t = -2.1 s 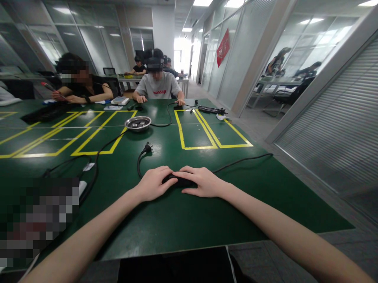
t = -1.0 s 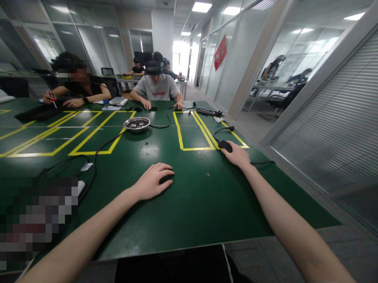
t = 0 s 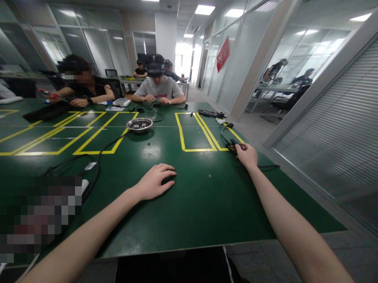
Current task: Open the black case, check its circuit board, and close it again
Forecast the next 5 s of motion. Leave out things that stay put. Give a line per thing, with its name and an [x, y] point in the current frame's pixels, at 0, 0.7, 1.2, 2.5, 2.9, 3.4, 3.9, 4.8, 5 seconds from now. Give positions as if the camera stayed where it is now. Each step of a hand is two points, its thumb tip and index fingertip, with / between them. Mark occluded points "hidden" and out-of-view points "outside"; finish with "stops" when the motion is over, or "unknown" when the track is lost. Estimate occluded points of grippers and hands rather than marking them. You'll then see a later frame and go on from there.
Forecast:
black plastic case lid: [237, 143] [236, 144] hidden [175, 168] stops
black plastic case base: [233, 149] [232, 150] hidden [179, 192] [181, 203] [180, 198] stops
circuit board with black power cord: [235, 147] [236, 148] hidden [187, 175] [179, 183] stops
left hand: [173, 182]/[177, 177] [174, 184]/[178, 178] [174, 184]/[178, 177] [179, 196]/[184, 167] [183, 202]/[188, 171] [181, 196]/[186, 172] [172, 185]/[173, 178] [168, 185]/[168, 183] [168, 185]/[169, 182]

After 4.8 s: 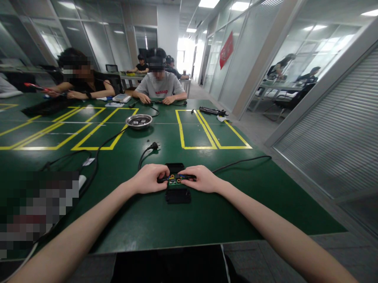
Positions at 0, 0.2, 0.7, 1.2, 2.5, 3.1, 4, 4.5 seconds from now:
left hand: [166, 183]/[166, 180] [166, 182]/[167, 180] [167, 181]/[167, 181] [169, 182]/[169, 180] [169, 189]/[166, 188] [169, 189]/[166, 186] [168, 186]/[161, 190] [167, 185]/[161, 189]
right hand: [180, 182]/[176, 177] [181, 183]/[176, 177] [183, 183]/[176, 176] [183, 181]/[177, 176] [187, 185]/[190, 187] [186, 184]/[186, 186] [190, 186]/[189, 188] [188, 183]/[189, 187]

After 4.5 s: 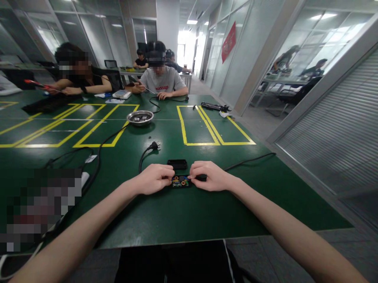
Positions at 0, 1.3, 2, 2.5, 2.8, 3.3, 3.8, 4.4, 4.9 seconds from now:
black plastic case lid: [177, 164] [181, 174] [179, 178] [178, 178] [177, 173] [175, 171] [180, 171] stops
black plastic case base: [181, 186] [180, 185] [180, 185] [179, 184] [177, 178] [176, 176] stops
left hand: [170, 181]/[164, 186] [171, 180]/[175, 174] [172, 191]/[176, 175] [172, 185]/[173, 177] [175, 180]/[174, 173] [179, 177]/[174, 175] [177, 179]/[172, 172] [178, 175]/[178, 169] [178, 177]/[177, 169]
right hand: [191, 179]/[192, 184] [184, 179]/[182, 174] [185, 187]/[178, 181] [183, 188]/[173, 177] [182, 179]/[172, 170] [186, 178]/[176, 172] [184, 179]/[179, 166] [184, 176]/[181, 166] [185, 176]/[180, 166]

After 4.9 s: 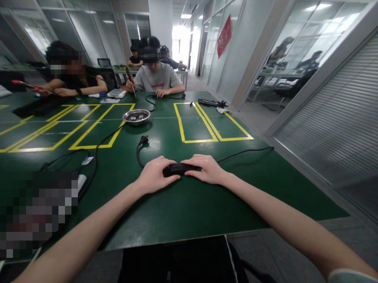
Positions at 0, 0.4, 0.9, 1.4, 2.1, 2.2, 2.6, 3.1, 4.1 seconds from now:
black plastic case lid: [178, 167] [180, 165] [236, 130] [244, 134] [241, 135] [241, 135] [242, 134] [240, 135] [201, 149]
black plastic case base: [178, 173] [180, 170] [235, 133] [243, 138] [237, 138] [235, 137] [237, 142] [237, 141] [200, 158]
circuit board with black power cord: hidden hidden hidden hidden hidden hidden [237, 139] [241, 138] [204, 153]
left hand: [178, 175]/[176, 167] [177, 170]/[177, 159] [178, 178]/[182, 170] [178, 178]/[182, 171] [178, 178]/[182, 172] [178, 178]/[182, 172] [177, 178]/[183, 172] [177, 178]/[182, 172] [179, 178]/[183, 168]
right hand: [184, 174]/[179, 165] [186, 171]/[177, 158] [229, 133]/[231, 128] [238, 137]/[243, 132] [236, 140]/[240, 134] [237, 138]/[241, 134] [246, 133]/[242, 140] [237, 137]/[242, 137] [201, 158]/[200, 152]

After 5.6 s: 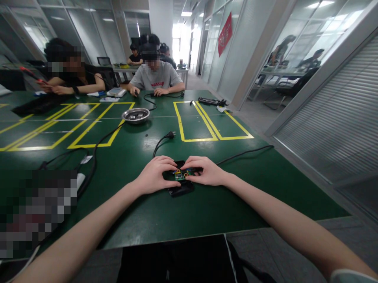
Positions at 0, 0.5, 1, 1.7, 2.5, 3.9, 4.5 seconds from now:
black plastic case base: [181, 189] [181, 188] [181, 188] [181, 188] [181, 188] [179, 185] [180, 180]
left hand: [180, 186]/[179, 174] [180, 183]/[178, 174] [181, 181]/[179, 174] [180, 180]/[179, 175] [179, 181]/[178, 175] [171, 183]/[168, 183] [170, 176]/[168, 179]
right hand: [185, 178]/[179, 172] [184, 179]/[180, 173] [180, 180]/[179, 174] [181, 179]/[179, 174] [182, 179]/[178, 174] [186, 178]/[185, 180] [191, 174]/[189, 176]

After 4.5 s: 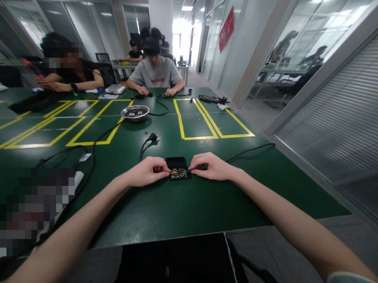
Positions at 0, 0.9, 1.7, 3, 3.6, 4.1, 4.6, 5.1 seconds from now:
black plastic case lid: [175, 162] [175, 162] [179, 164] [178, 168] [178, 169] [181, 164] [180, 166] [227, 126]
black plastic case base: [180, 178] [180, 175] [181, 178] [179, 172] [178, 173] [180, 168] [180, 170] [226, 129]
left hand: [169, 174]/[168, 177] [170, 171]/[169, 175] [170, 166]/[173, 162] [178, 173]/[176, 168] [181, 174]/[176, 171] [180, 171]/[177, 165] [180, 170]/[178, 168] [180, 177]/[187, 168]
right hand: [191, 172]/[189, 174] [189, 161]/[189, 166] [186, 166]/[183, 161] [185, 173]/[181, 165] [187, 176]/[177, 169] [185, 171]/[180, 162] [184, 180]/[172, 165] [222, 130]/[225, 119]

